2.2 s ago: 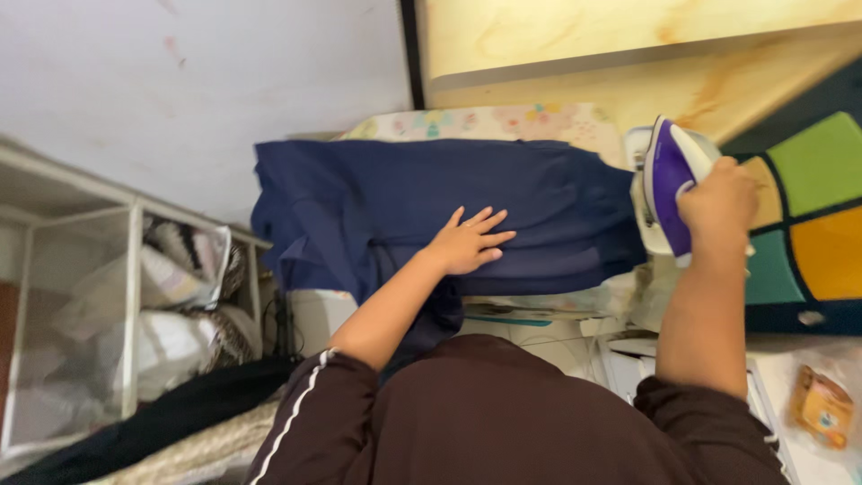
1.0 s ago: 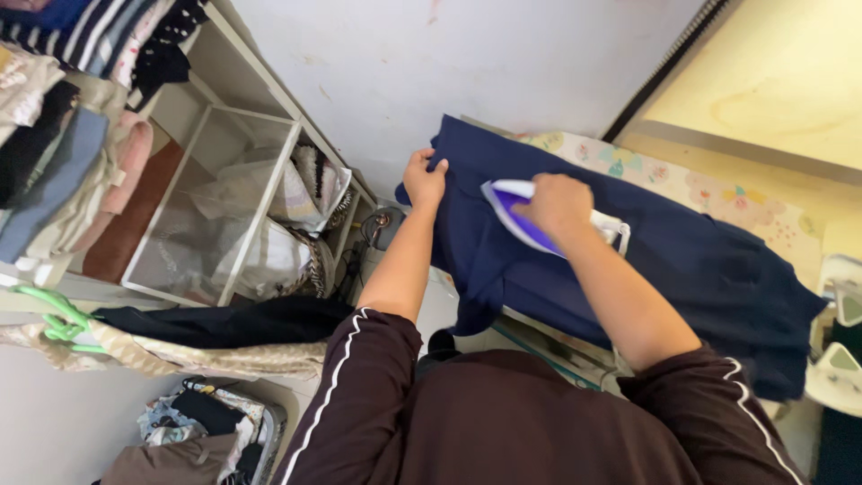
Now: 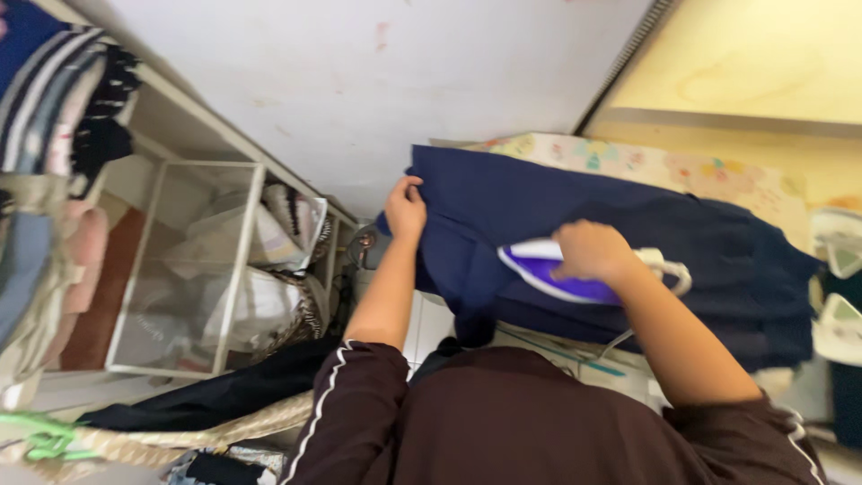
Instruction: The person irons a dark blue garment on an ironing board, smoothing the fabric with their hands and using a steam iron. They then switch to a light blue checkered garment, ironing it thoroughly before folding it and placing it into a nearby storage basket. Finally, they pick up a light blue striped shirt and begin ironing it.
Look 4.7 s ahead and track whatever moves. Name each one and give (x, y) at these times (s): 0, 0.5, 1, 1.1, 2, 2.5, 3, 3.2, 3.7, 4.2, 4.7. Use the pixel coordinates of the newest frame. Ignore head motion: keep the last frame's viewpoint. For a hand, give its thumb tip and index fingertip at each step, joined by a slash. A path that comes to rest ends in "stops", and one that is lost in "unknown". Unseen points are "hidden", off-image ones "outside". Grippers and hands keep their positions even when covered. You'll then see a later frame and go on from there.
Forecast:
dark blue hoodie: (593, 249) (591, 256) (591, 256) (591, 256) (591, 256) (591, 256) (605, 257) (600, 240) (599, 248) (600, 257) (603, 274)
purple and white steam iron: (582, 272) (660, 263) (715, 245) (690, 262) outside outside outside stops
left hand: (412, 187)/(416, 181) (510, 201)/(510, 182) (524, 209)/(515, 180) (523, 209)/(514, 180) (658, 278)/(653, 240) (621, 328)/(627, 303) (457, 295)/(450, 291) (481, 320)/(476, 308) (458, 328)/(441, 308) (474, 353)/(463, 355) (478, 319)/(471, 324)
right hand: (558, 278)/(563, 255) (625, 261)/(641, 240) (678, 227)/(712, 218) (663, 261)/(683, 242) outside outside (553, 336)/(550, 317) (504, 317)/(508, 307) (525, 304)/(522, 295) (503, 394)/(503, 361) (595, 398)/(587, 379)

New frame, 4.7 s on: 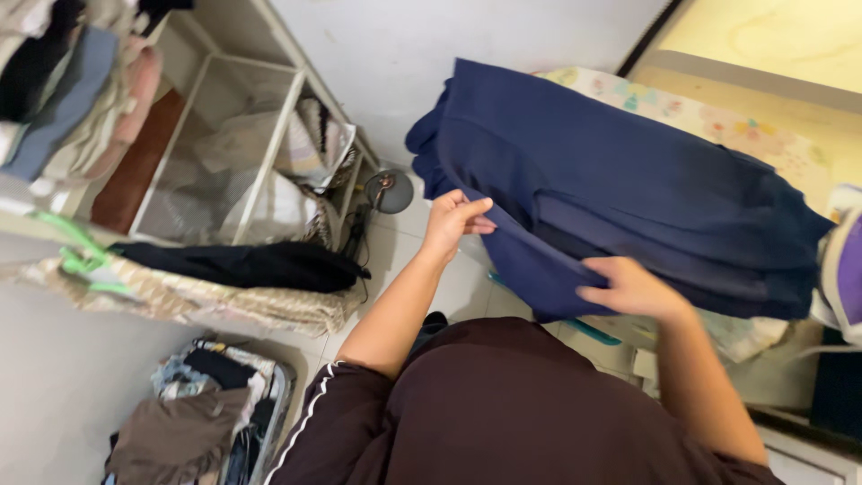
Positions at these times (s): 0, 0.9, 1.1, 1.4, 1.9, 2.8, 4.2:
dark blue hoodie: (613, 195) (629, 181) (621, 180) (621, 179) (621, 179) (621, 179) (616, 151)
left hand: (488, 200)/(480, 206) (579, 189)/(565, 130) (576, 196)/(551, 123) (575, 205)/(538, 129) (511, 124)/(486, 100) (417, 141)/(424, 170) (413, 85)/(426, 90)
right hand: (582, 292)/(578, 278) (846, 202)/outside (823, 203)/outside (673, 200)/(693, 169) (631, 184)/(643, 152) (553, 125)/(558, 100) (506, 55)/(511, 57)

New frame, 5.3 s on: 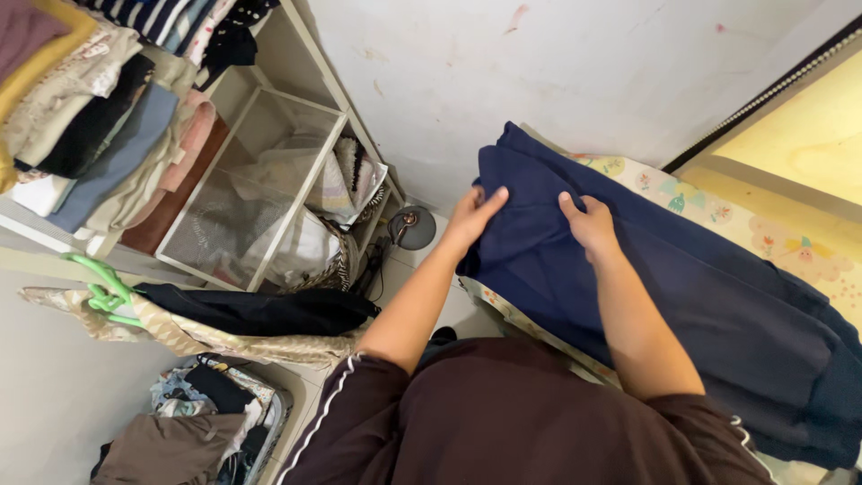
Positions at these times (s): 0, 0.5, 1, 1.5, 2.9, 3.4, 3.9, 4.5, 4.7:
dark blue hoodie: (653, 290) (652, 293) (646, 289) (646, 289) (651, 273) (543, 240) (619, 258) (706, 311) (690, 304)
left hand: (503, 195)/(490, 204) (500, 170)/(483, 149) (527, 266)/(542, 184) (579, 264)/(593, 226) (601, 303)/(617, 311) (461, 206)/(459, 193) (533, 236)/(503, 183) (686, 283)/(700, 263) (646, 273)/(653, 262)
right hand: (563, 196)/(572, 204) (563, 225)/(566, 230) (572, 239)/(584, 220) (711, 366)/(751, 358) (756, 304)/(791, 284) (609, 242)/(642, 236) (715, 276)/(725, 275) (704, 348)/(743, 326) (707, 372)/(748, 350)

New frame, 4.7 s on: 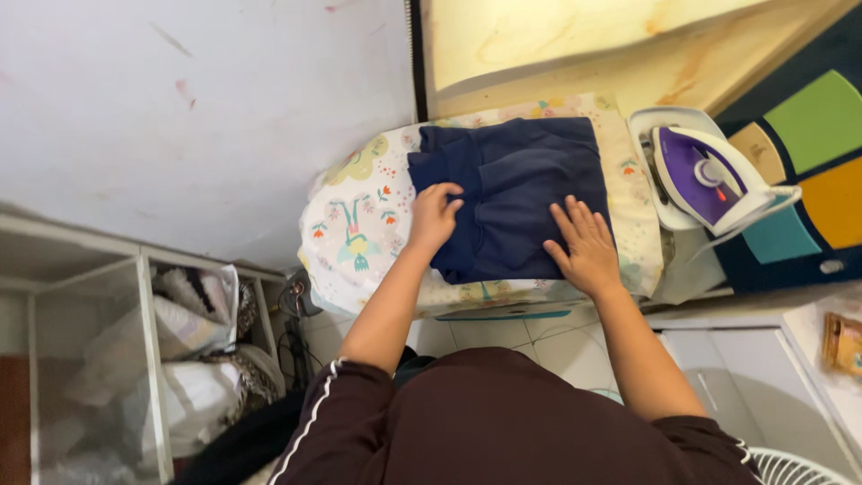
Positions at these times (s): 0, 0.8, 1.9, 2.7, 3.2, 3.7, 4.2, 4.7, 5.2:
purple and white steam iron: (710, 179) (710, 179) (710, 179) (728, 180) (633, 163) (591, 143) (606, 215) (628, 146) (601, 242)
left hand: (459, 205)/(456, 194) (550, 243)/(542, 172) (536, 155)/(524, 152) (568, 209)/(535, 164) (542, 227)/(489, 159) (534, 226)/(482, 164) (502, 200)/(487, 162) stops
right hand: (547, 242)/(556, 205) (626, 247)/(626, 245) (565, 190)/(571, 167) (712, 160)/(729, 133) (606, 152)/(629, 129) (557, 124)/(581, 109) (584, 227)/(589, 203) (601, 136)/(631, 118) (569, 244)/(588, 227)

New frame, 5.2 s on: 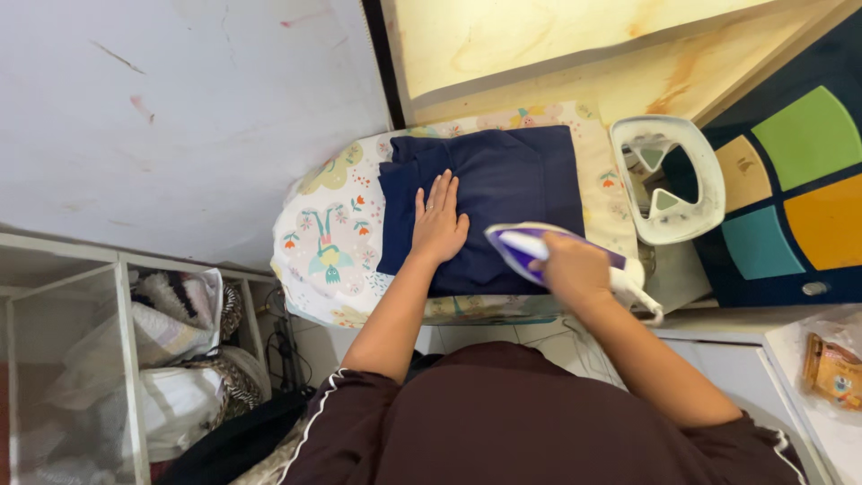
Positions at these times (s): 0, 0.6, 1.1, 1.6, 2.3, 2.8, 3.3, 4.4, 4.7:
dark blue hoodie: (485, 212) (485, 212) (485, 212) (485, 212) (485, 212) (493, 205) (558, 164) (542, 217) (548, 214)
purple and white steam iron: (563, 260) (557, 281) (586, 225) (610, 161) (694, 184) (729, 194) (729, 194) (704, 180) (565, 250)
left hand: (463, 215)/(452, 176) (470, 213)/(465, 177) (465, 211)/(445, 179) (457, 221)/(461, 187) (482, 228)/(476, 199) (474, 180)/(471, 187) (432, 161)/(472, 159) (438, 192)/(417, 191) (457, 187)/(452, 191)
right hand: (530, 262)/(549, 245) (529, 300)/(524, 295) (552, 228)/(567, 199) (574, 149)/(605, 131) (663, 171)/(697, 156) (546, 186)/(540, 166) (594, 243)/(575, 243) (672, 163)/(668, 132) (522, 245)/(528, 217)

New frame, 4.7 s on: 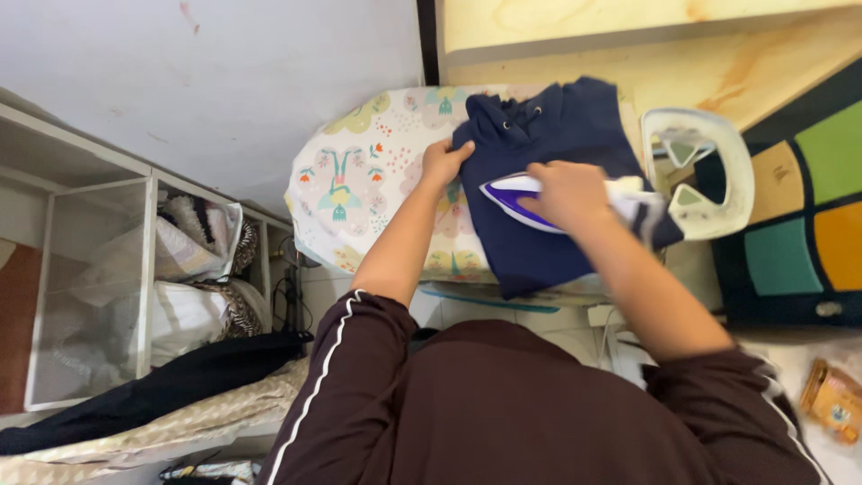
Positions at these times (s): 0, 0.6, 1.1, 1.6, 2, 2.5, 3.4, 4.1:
purple and white steam iron: (559, 203) (589, 263) (621, 177) (641, 149) (694, 198) (674, 225) (608, 236) (646, 154)
left hand: (472, 143)/(467, 148) (466, 144)/(449, 131) (517, 201)/(500, 154) (523, 210)/(515, 159) (520, 203)/(512, 156) (548, 245)/(550, 177) (501, 174)/(515, 168) (503, 226)/(486, 162)
right hand: (521, 203)/(533, 176) (570, 276)/(567, 265) (585, 161)/(625, 153) (609, 123)/(650, 119) (651, 184)/(699, 176) (629, 210)/(675, 207) (573, 252)/(587, 230) (608, 143)/(649, 131)

